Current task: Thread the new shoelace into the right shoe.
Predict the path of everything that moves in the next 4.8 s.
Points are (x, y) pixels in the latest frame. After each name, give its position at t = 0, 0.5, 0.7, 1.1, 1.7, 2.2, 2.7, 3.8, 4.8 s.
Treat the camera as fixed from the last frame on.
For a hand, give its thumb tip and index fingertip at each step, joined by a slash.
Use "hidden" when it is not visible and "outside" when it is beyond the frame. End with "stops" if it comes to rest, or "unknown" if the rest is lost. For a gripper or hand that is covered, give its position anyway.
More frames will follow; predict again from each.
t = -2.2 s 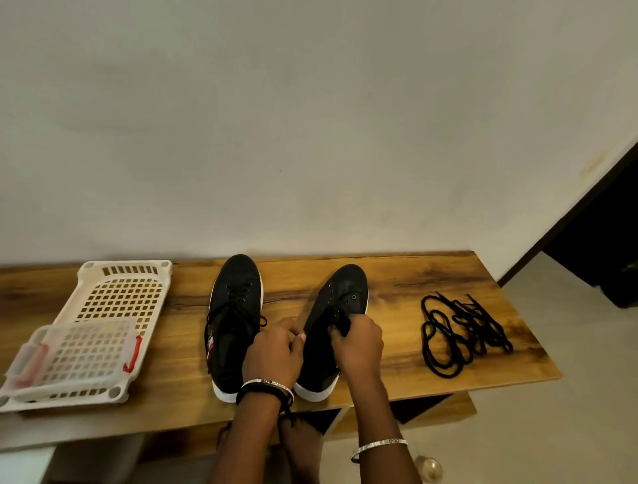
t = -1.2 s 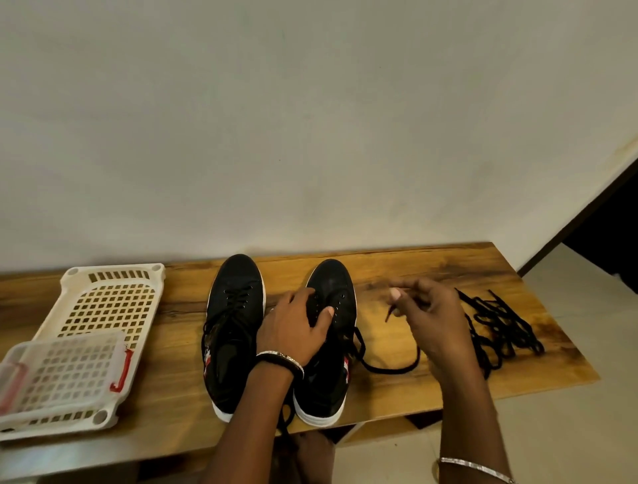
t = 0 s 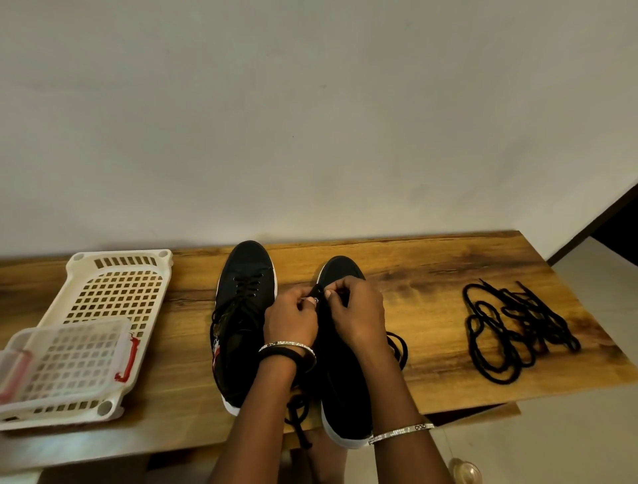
single black shoelace: (397, 347) (397, 349) (399, 350) (401, 353) (302, 278) (297, 292) (239, 269) (297, 391) (295, 402)
left hand: (310, 295)/(317, 285) (306, 294)/(313, 286) (308, 294)/(315, 286) (317, 295)/(318, 289) (276, 261)/(279, 268) (270, 273)/(261, 260) (139, 241)/(161, 243) (312, 278)/(313, 288) (314, 285)/(304, 291)
right hand: (329, 288)/(325, 289) (334, 287)/(330, 287) (336, 288)/(331, 287) (333, 288)/(326, 288) (333, 301)/(327, 289) (332, 297)/(327, 293) (333, 297)/(325, 296) (347, 292)/(333, 290) (338, 288)/(337, 294)

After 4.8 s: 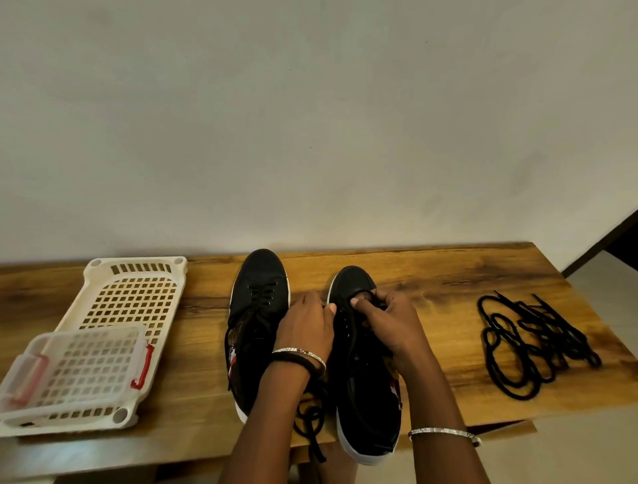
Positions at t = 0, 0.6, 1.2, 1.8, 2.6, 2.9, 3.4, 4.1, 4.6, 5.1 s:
black sneaker with empty eyelets: (362, 362) (365, 361) (365, 361) (365, 361) (365, 361) (365, 361) (365, 361) (365, 361) (364, 366) (354, 374)
single black shoelace: (311, 414) (310, 295) (350, 287) (361, 295) (334, 272) (329, 281) (337, 279) (279, 305) (276, 316) (277, 318)
laced black sneaker: (254, 329) (214, 344) (241, 341) stops
left hand: (330, 295)/(319, 301) (245, 265)/(256, 277) (335, 286)/(345, 279) (312, 291)/(319, 252) (256, 271)/(264, 258) (282, 283)/(291, 252) (304, 276)/(306, 274) (363, 296)/(361, 285) (350, 291)/(350, 291) (345, 306)/(346, 310)
right hand: (354, 298)/(352, 305) (420, 281)/(418, 280) (371, 287)/(363, 279) (416, 271)/(408, 253) (419, 280)/(413, 272) (388, 284)/(390, 271) (380, 290)/(378, 277) (359, 299)/(359, 292) (351, 309)/(368, 308) (367, 310)/(365, 324)

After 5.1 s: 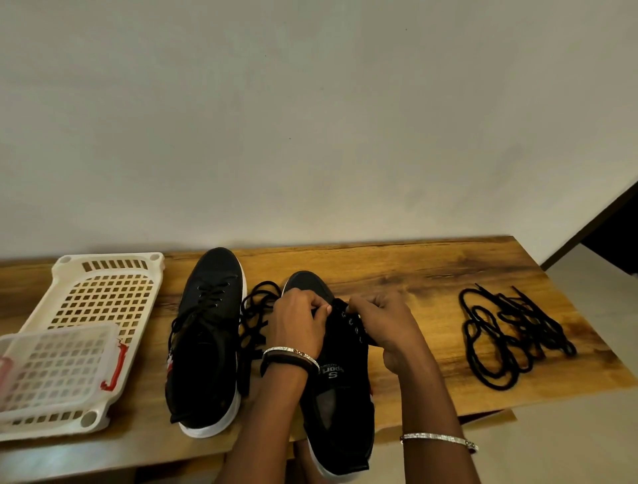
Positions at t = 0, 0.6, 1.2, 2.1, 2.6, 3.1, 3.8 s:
black sneaker with empty eyelets: (335, 369) (337, 368) (334, 369) (325, 367) (319, 375) stops
single black shoelace: (256, 314) (256, 314) (357, 294) (375, 298) (357, 312) (359, 289) (349, 295)
left hand: (326, 301)/(327, 305) (327, 298)/(325, 302) (336, 319)/(323, 287) (334, 332)/(291, 268) (288, 313)/(272, 285) (292, 319)/(286, 320) (249, 246)/(250, 265)
right hand: (349, 305)/(346, 318) (350, 303)/(341, 315) (384, 278)/(369, 280) (434, 272)/(431, 270) (338, 315)/(343, 316) (401, 258)/(395, 266) (366, 282)/(360, 291)

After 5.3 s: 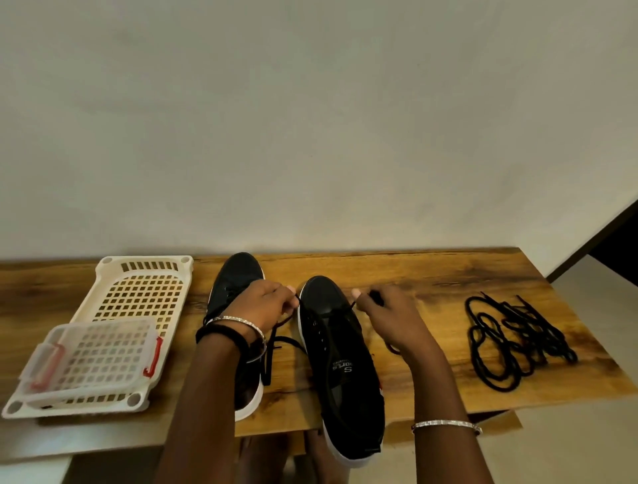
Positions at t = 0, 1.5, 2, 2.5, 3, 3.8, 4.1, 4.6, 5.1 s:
black sneaker with empty eyelets: (340, 365) (340, 365) (340, 365) (340, 365) (340, 365) (340, 365) (355, 404) (375, 436) hidden
single black shoelace: (351, 304) outside outside hidden outside (406, 407) (393, 387) (369, 307) (374, 306)

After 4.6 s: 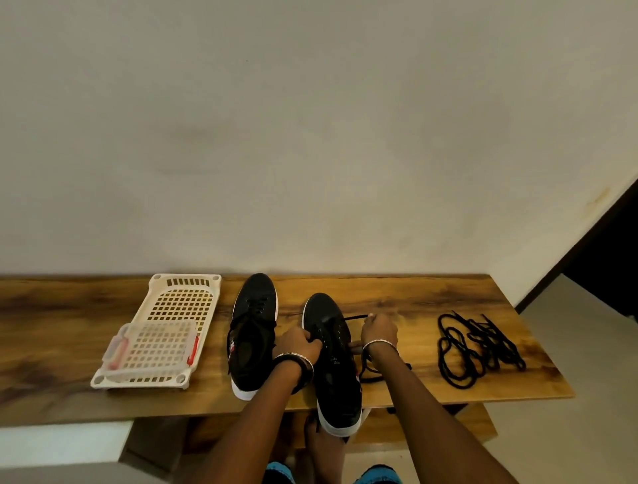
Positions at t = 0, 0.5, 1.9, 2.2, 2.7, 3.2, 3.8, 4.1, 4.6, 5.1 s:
single black shoelace: (357, 317) (359, 316) (352, 125) (351, 112) (366, 116) (419, 304) (354, 327) (405, 356) (404, 356) (354, 322)
left hand: (318, 341)/(316, 350) (297, 312)/(305, 320) outside outside outside (283, 87)/(299, 85) (314, 307)/(307, 318) (333, 331)/(317, 332) (328, 315)/(317, 327) (304, 315)/(307, 319)
right hand: (376, 314)/(373, 327) (380, 307)/(374, 326) outside outside outside (431, 98)/(427, 104) (362, 320)/(355, 316) (347, 325)/(349, 315) (351, 319)/(350, 324) (367, 313)/(361, 308)

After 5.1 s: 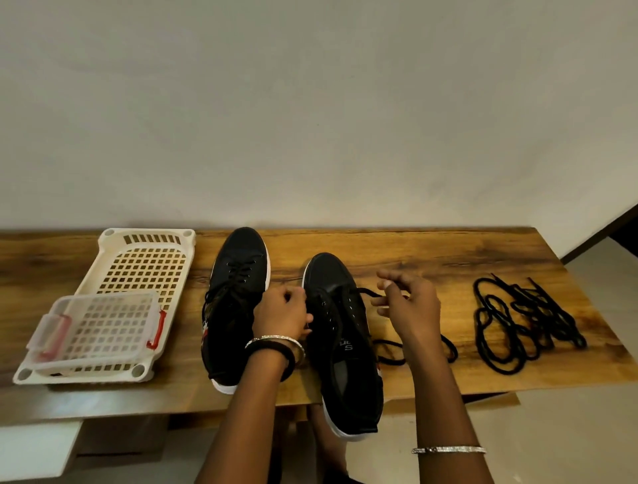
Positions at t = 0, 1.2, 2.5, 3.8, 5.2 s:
single black shoelace: (371, 293) (431, 333) (427, 334) (416, 328) (311, 299)
left hand: (303, 285)/(308, 290) (324, 307)/(324, 302) (304, 295)/(317, 299) (312, 305)/(302, 309) (313, 307)/(308, 289)
right hand: (388, 281)/(381, 274) (332, 302)/(330, 299) (324, 301)/(322, 300) (328, 308)/(323, 296) (328, 309)/(326, 295)

